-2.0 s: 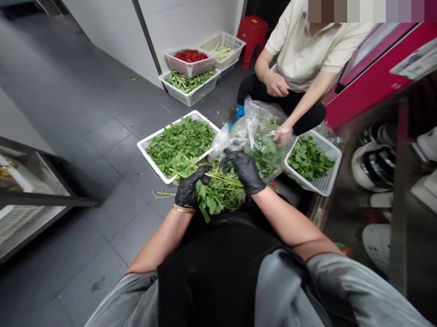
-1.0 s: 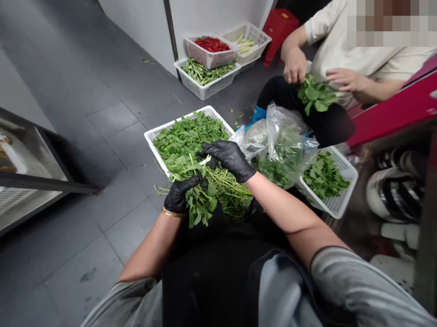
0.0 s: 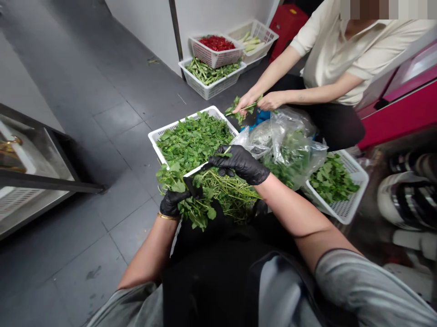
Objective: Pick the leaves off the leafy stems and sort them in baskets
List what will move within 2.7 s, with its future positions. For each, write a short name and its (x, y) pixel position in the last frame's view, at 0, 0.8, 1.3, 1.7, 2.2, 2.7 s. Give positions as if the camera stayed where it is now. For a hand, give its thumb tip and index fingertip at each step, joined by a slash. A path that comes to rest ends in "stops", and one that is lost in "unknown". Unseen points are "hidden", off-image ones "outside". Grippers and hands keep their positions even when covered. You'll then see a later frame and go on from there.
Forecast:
bunch of leafy green stems: (189, 195) (197, 195) (204, 206) (220, 211) (218, 212) (221, 200)
left hand: (189, 193)/(189, 194) (203, 189)/(202, 181) (215, 203)/(213, 189) (218, 200)/(220, 198) (222, 196)/(228, 191) (226, 187)/(227, 182)
right hand: (212, 156)/(217, 159) (214, 163)/(219, 163) (239, 173)/(240, 171) (229, 198)/(222, 188) (259, 109)/(256, 105) (227, 184)/(226, 189)

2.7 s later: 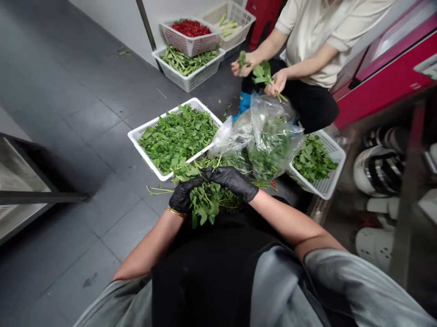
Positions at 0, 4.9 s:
bunch of leafy green stems: (203, 193) (181, 211)
left hand: (206, 180)/(208, 175) (190, 211)/(197, 184)
right hand: (206, 177)/(208, 182) (258, 152)/(255, 164)

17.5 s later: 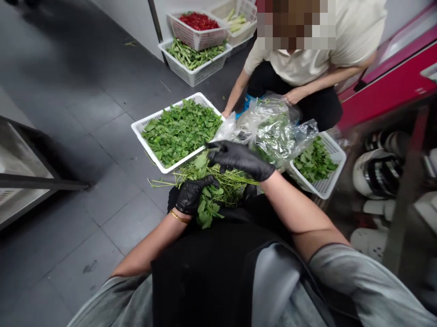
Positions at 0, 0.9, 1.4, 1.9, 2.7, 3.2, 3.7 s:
bunch of leafy green stems: hidden (238, 209) (229, 212) (218, 204) (218, 188) (226, 188) (226, 171)
right hand: (205, 154)/(203, 146) (265, 197)/(254, 193) (256, 174)/(254, 179) (223, 184)/(232, 192) (222, 159)/(217, 163) (239, 167)/(236, 166) (256, 146)/(254, 154)

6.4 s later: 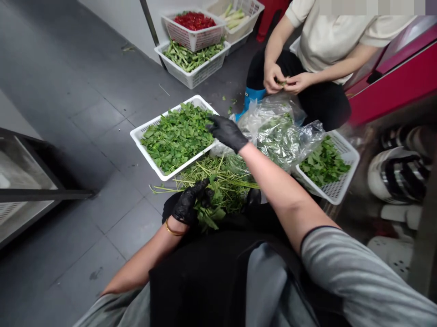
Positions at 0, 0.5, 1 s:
bunch of leafy green stems: (212, 205) (225, 214) (223, 209)
left hand: (208, 181)/(210, 184) (225, 197)/(225, 193) (220, 187)/(223, 188)
right hand: (208, 129)/(207, 126) (240, 183)/(242, 187) (254, 173)/(257, 181)

